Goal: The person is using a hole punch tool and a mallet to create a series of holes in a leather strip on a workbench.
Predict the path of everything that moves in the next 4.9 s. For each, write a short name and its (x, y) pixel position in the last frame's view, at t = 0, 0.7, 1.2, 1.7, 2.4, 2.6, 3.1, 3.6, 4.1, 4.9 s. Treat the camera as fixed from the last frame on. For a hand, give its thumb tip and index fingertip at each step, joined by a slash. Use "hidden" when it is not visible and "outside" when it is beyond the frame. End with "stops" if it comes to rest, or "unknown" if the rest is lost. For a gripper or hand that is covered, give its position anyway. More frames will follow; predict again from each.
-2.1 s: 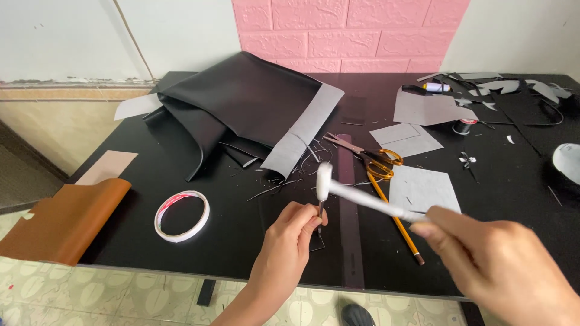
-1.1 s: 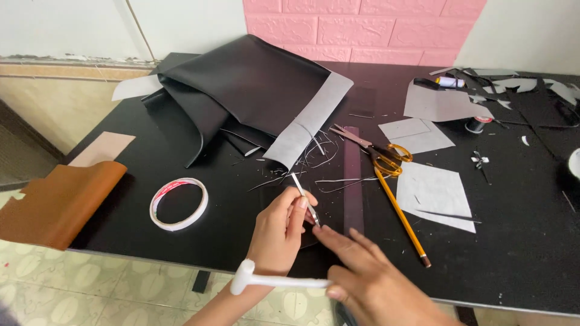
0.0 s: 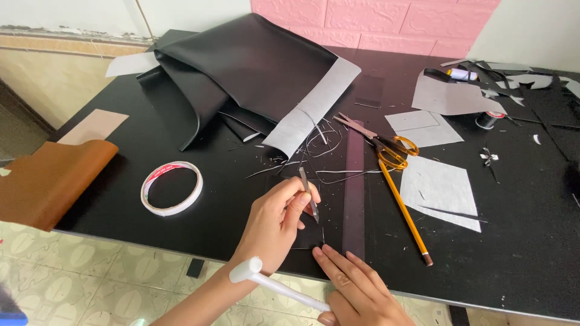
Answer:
white mallet: (279, 288) (279, 287) (279, 288) (278, 288) (278, 289) (277, 290) (277, 290) (357, 199) (384, 171) (408, 158)
metal hole punch tool: (308, 193) (313, 197) (312, 198) (315, 199) (321, 203) (321, 205) (320, 205) (323, 208) (324, 203) (329, 207)
left hand: (306, 195)/(316, 205) (310, 198)/(319, 211) (311, 198)/(320, 209) (311, 200)/(320, 212) (316, 204)/(324, 216) (315, 204)/(324, 219) (315, 204)/(324, 219) (320, 211)/(326, 210) (316, 206)/(326, 218) (320, 208)/(328, 222)
right hand: (315, 314)/(340, 309) (313, 317)/(341, 308) (312, 318)/(341, 309) (313, 318)/(340, 308) (311, 320)/(340, 311) (311, 318)/(341, 310) (310, 318)/(340, 311) (430, 234)/(430, 268) (461, 212)/(473, 247) (480, 209)/(487, 267)

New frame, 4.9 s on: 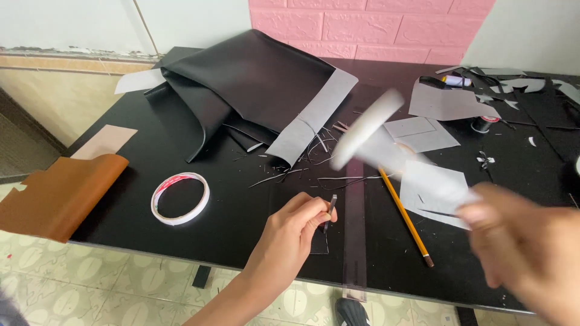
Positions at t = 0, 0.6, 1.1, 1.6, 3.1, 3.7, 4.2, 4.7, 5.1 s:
white mallet: (403, 163) (390, 180) (390, 185) (370, 213) (410, 161) (378, 196) (379, 196) (379, 194) (403, 163)
metal hole punch tool: (330, 211) (330, 210) (329, 211) (327, 227) (328, 211) stops
right hand: (472, 209)/(482, 265) (464, 216)/(477, 264) (462, 219)/(476, 267) (440, 239)/(455, 249) (481, 203)/(492, 268) (446, 226)/(463, 245) (451, 224)/(477, 251) (449, 225)/(469, 252) (474, 206)/(489, 266)

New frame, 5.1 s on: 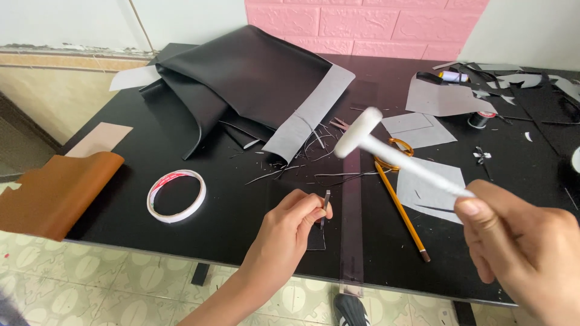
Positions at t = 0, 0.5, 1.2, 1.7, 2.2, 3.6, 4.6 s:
white mallet: (399, 158) (411, 151) (375, 189) (395, 162) (394, 162) (382, 182) (372, 196)
right hand: (469, 200)/(484, 259) (485, 195)/(496, 260) (445, 223)/(450, 235) (465, 202)/(480, 256) (470, 199)/(490, 256) (448, 214)/(469, 253) (446, 231)/(470, 259)

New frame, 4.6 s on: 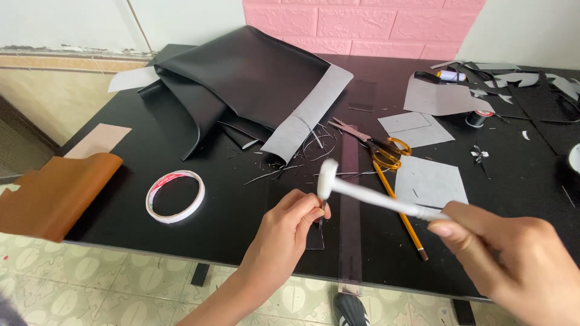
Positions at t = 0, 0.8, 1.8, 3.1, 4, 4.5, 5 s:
white mallet: (370, 196) (372, 187) (286, 301) (286, 306) stops
metal hole punch tool: (322, 211) (324, 207) (309, 192) (306, 195) stops
left hand: (316, 210)/(324, 220) (316, 210)/(323, 221) (309, 197)/(317, 199) (306, 195)/(313, 204) stops
right hand: (443, 229)/(467, 257) (444, 226)/(468, 253) (331, 299)/(353, 296) (327, 308)/(351, 296) stops

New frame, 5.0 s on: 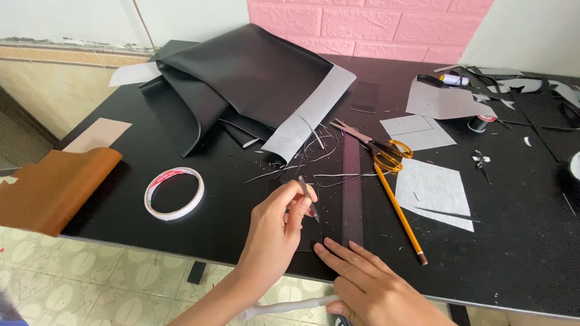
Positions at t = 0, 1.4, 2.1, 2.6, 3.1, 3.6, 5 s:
white mallet: (285, 306) (287, 306) (323, 240) (378, 173) (384, 169) (381, 173) (379, 178)
metal hole punch tool: (309, 198) (308, 199) (315, 197) (322, 198) stops
left hand: (307, 199)/(315, 205) (306, 199)/(314, 206) (312, 202)/(318, 210) (315, 203)/(323, 210) stops
right hand: (324, 309)/(345, 297) (324, 309)/(349, 297) (389, 247)/(395, 277) (444, 196)/(447, 238) (451, 191)/(460, 247) (449, 198)/(465, 244) (453, 207)/(468, 251)

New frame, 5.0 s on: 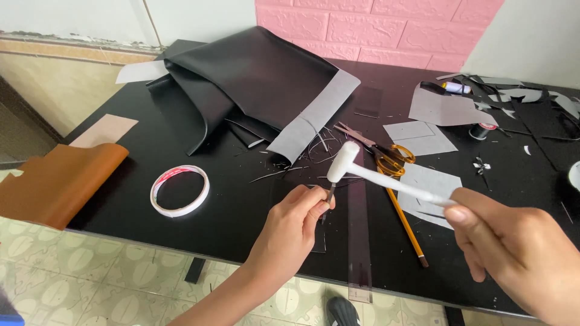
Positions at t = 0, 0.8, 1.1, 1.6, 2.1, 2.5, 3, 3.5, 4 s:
white mallet: (382, 180) (379, 184) (402, 159) (379, 186) (388, 176) (382, 187) (374, 194) (386, 186) (385, 182)
right hand: (455, 210)/(468, 253) (445, 215)/(460, 247) (466, 198)/(480, 252) (445, 216)/(466, 248) (452, 213)/(462, 251) (450, 220)/(463, 256) (445, 224)/(461, 253) (457, 220)/(467, 257) (456, 219)/(459, 256)

